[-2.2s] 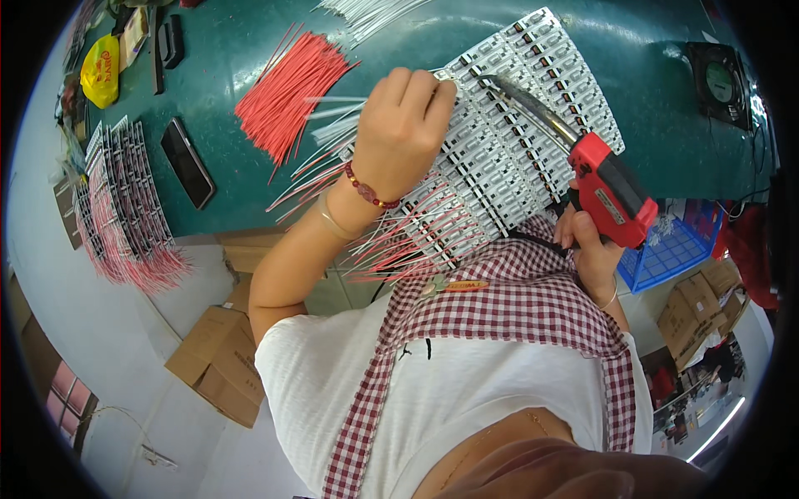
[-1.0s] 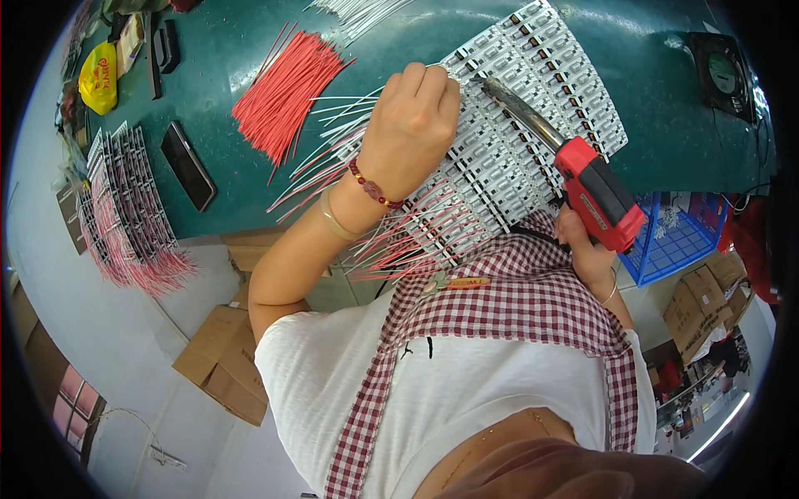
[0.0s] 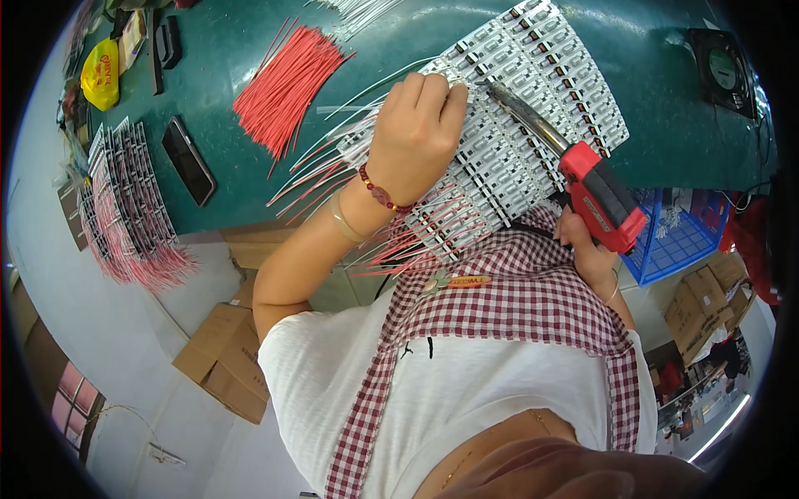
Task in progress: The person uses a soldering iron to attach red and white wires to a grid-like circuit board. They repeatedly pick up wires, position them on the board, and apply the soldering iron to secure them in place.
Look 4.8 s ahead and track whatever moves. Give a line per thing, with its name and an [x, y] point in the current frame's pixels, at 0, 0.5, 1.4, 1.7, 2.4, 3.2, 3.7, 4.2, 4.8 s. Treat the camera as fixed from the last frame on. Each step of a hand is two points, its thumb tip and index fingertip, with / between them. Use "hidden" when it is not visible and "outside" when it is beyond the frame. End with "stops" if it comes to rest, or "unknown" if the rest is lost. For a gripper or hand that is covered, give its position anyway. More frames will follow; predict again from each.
red and black soldering gun: [583, 170] [577, 173] [581, 175] [589, 178] [587, 184] [610, 152] [606, 153] [621, 167] [586, 176]
small bunch of white wires: [358, 137] [360, 137] [361, 140] [359, 138] [367, 148] [555, 206] [547, 207] [477, 109] [480, 107]
left hand: [445, 112]/[460, 89] [451, 112]/[463, 89] [445, 116]/[460, 90] [441, 112]/[456, 89] [451, 119]/[468, 100] [534, 217]/[547, 205] [515, 220]/[532, 205] [454, 125]/[469, 105] [455, 124]/[470, 103]
right hand: [565, 216]/[567, 187] [562, 214]/[562, 203] [562, 217]/[562, 220] [568, 221]/[571, 196] [567, 224]/[573, 195] [546, 219]/[569, 170] [544, 214]/[560, 173] [597, 212]/[599, 179] [567, 221]/[573, 203]

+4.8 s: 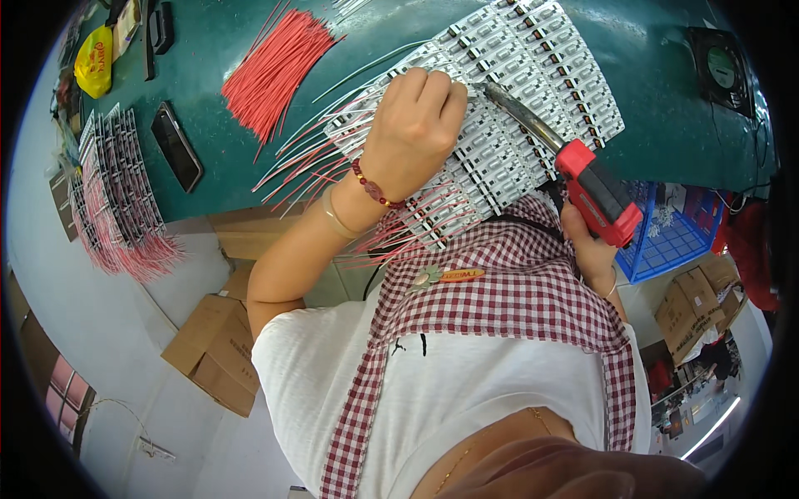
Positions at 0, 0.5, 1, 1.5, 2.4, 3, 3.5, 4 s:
red and black soldering gun: [579, 167] [603, 176] [581, 182] [578, 184] [585, 191] [582, 193] [595, 199] [585, 204]
small bunch of white wires: [472, 92] [470, 91] [480, 103] [479, 104] [487, 115] [486, 114] [487, 113] [496, 125]
left hand: [445, 109]/[461, 88] [444, 107]/[459, 87] [451, 120]/[469, 97] [451, 119]/[469, 97] [461, 131]/[480, 108] [461, 129]/[478, 108] [460, 129]/[477, 107] [470, 138]/[487, 117]
right hand: [558, 212]/[565, 194] [575, 216]/[578, 203] [561, 220]/[566, 205] [561, 220]/[563, 217] [561, 233]/[566, 220] [558, 234]/[562, 222] [564, 238]/[567, 225] [561, 242]/[564, 229]

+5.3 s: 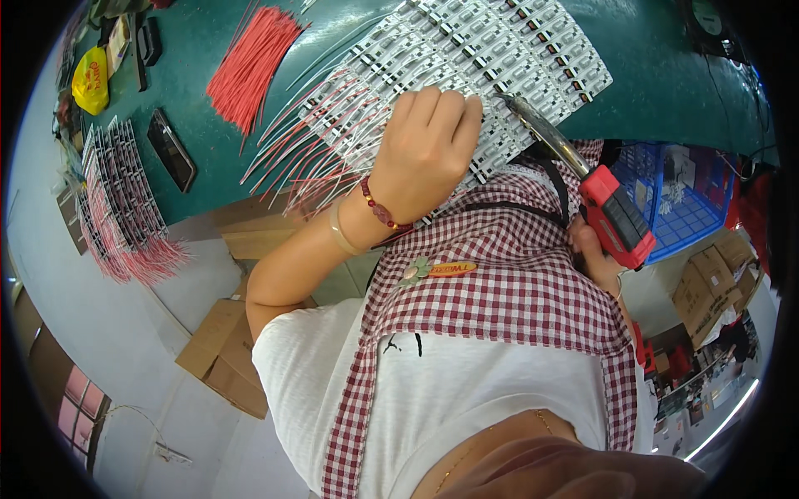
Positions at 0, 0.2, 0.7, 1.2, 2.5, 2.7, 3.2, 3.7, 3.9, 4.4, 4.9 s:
red and black soldering gun: [602, 192] [595, 196] [598, 198] [614, 192] [611, 164] [606, 170] [609, 181] [602, 180] [605, 177] [604, 177] [609, 183]
right hand: [572, 230]/[572, 215] [569, 234]/[570, 219] [570, 236]/[572, 220] [585, 232]/[584, 212] [603, 209]/[591, 175] [591, 212]/[583, 182] [587, 220]/[582, 185] [575, 216]/[573, 209] [582, 217]/[578, 214] [575, 217]/[572, 207] [581, 219]/[577, 210]

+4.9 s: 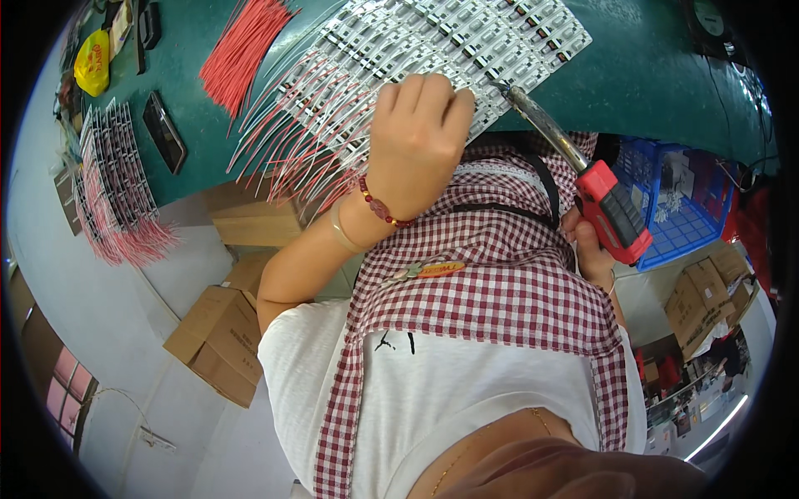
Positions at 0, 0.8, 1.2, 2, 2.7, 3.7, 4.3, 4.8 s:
red and black soldering gun: [601, 187] [597, 191] [596, 199] [603, 196] [669, 157] [671, 120] [671, 117] [678, 109]
small bunch of white wires: [479, 94] [482, 95] [492, 105] hidden hidden hidden hidden hidden
small bunch of red wires: hidden hidden hidden hidden hidden [143, 51] [187, 42] [192, 94]
left hand: [453, 111]/[468, 95] [459, 111]/[469, 100] [467, 122]/[482, 110] [462, 121]/[463, 117] outside [147, 46]/[150, 28] [191, 40]/[192, 18] [241, 17]/[239, 11]
right hand: [570, 222]/[567, 212] [567, 227]/[566, 210] [568, 233]/[567, 223] [575, 234]/[568, 220] [649, 195]/[635, 151] [654, 165]/[631, 120] [654, 166]/[631, 120] [664, 158]/[637, 114]

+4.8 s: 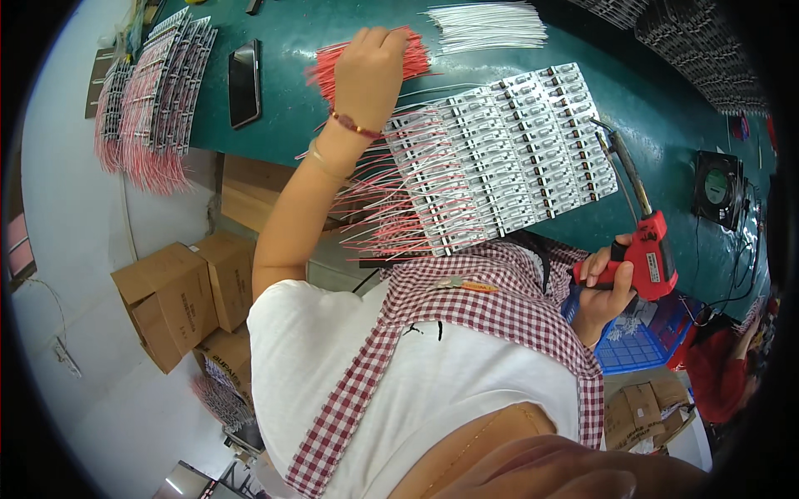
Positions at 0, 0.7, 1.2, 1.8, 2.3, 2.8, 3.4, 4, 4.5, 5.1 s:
red and black soldering gun: [650, 237] [649, 236] [645, 229] [616, 202] [586, 203] [584, 214] [592, 226] [584, 227] [586, 228] [586, 235]
small bunch of red wires: [327, 72] [319, 72] [477, 102] [488, 108] [409, 126] [414, 126] [420, 134] [421, 139] [421, 143] [422, 150]
left hand: [404, 43]/[405, 36] [389, 45]/[393, 41] [472, 107]/[475, 105] [473, 106]/[487, 99] [480, 129]/[501, 120] [483, 131]/[507, 123] [491, 144]/[512, 133] [493, 148]/[513, 138] [492, 146]/[511, 137] [495, 157]/[514, 147]
right hand: [632, 264]/[624, 235] [632, 263]/[622, 234] [629, 263]/[617, 232] [586, 237]/[588, 214] [559, 241]/[567, 233] [552, 251]/[564, 241] [565, 259]/[575, 240] [561, 259]/[565, 254] [560, 261]/[568, 246] [562, 266]/[570, 248]

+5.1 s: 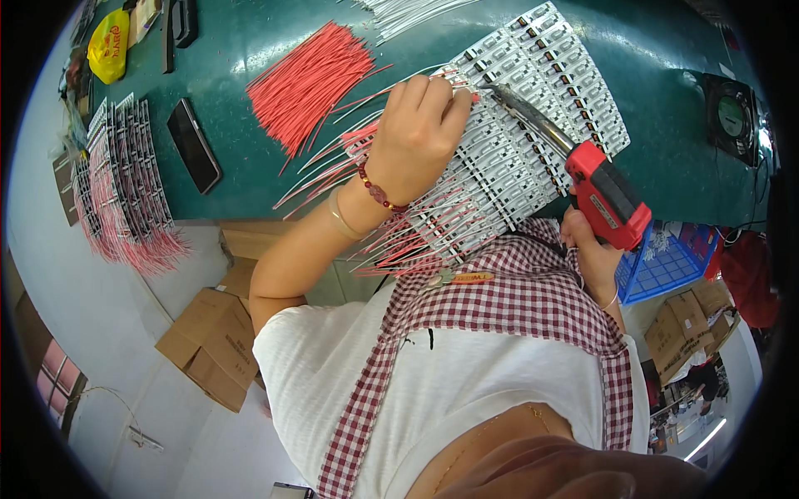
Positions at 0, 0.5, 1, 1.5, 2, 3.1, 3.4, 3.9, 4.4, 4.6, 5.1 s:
red and black soldering gun: [589, 168] [579, 174] [594, 178] [588, 183] [591, 187] [594, 193] [597, 189] [585, 186] [576, 190] [586, 192] [588, 197]
small bunch of red wires: [363, 137] [367, 141] [361, 132] [370, 146] [369, 147] [375, 156] [366, 139] [376, 164] [381, 174] stops
left hand: [449, 114]/[466, 94] [450, 114]/[469, 97] [452, 110]/[466, 96] [456, 122]/[474, 108] [459, 120]/[470, 105] [458, 127]/[473, 112] [451, 122]/[463, 111] [456, 135]/[472, 116] [460, 134]/[474, 113] [460, 133]/[474, 114] [466, 140]/[481, 121]
right hand: [571, 212]/[574, 188] [557, 219]/[563, 205] [571, 218]/[578, 191] [568, 222]/[572, 199] [567, 224]/[575, 197] [571, 225]/[570, 228] [573, 223]/[571, 222] [569, 221]/[567, 228] [561, 226]/[563, 216] [559, 232]/[564, 217] [560, 238]/[565, 224]

